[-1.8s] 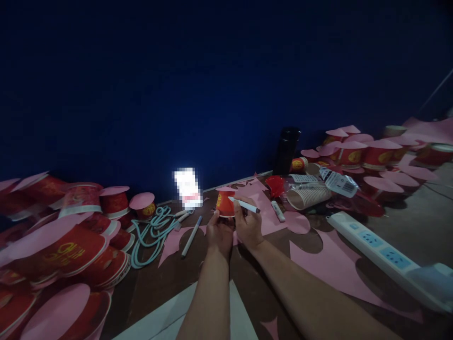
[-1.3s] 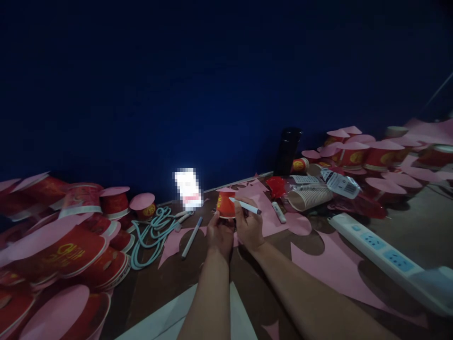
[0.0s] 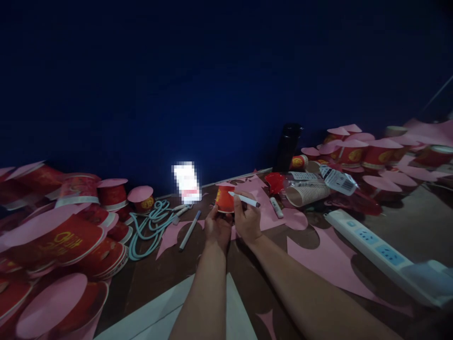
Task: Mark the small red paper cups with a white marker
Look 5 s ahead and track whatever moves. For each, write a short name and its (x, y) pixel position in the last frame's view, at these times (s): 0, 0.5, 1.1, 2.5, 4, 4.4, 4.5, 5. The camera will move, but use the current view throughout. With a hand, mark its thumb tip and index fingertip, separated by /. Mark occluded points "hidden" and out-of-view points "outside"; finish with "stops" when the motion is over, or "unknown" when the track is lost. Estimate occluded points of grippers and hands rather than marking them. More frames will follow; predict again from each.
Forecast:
small red paper cup with pink top: (225, 197) (225, 198) (225, 198) (224, 198) (224, 193) (220, 200) (215, 202) (218, 200)
white marker pen: (245, 199) (244, 200) (243, 200) (244, 201) (245, 200) (240, 205) stops
left hand: (218, 205)/(219, 202) (218, 205)/(218, 203) (219, 205)/(220, 202) (218, 205)/(218, 204) (215, 204)/(216, 202) (227, 213)/(223, 208) (221, 213)/(219, 210) (219, 209)/(219, 211)
right hand: (237, 198)/(234, 192) (236, 199)/(234, 193) (235, 200)/(232, 194) (236, 200)/(233, 194) (232, 194)/(233, 203) (227, 202)/(225, 205) (228, 203)/(225, 203) (232, 204)/(228, 196)

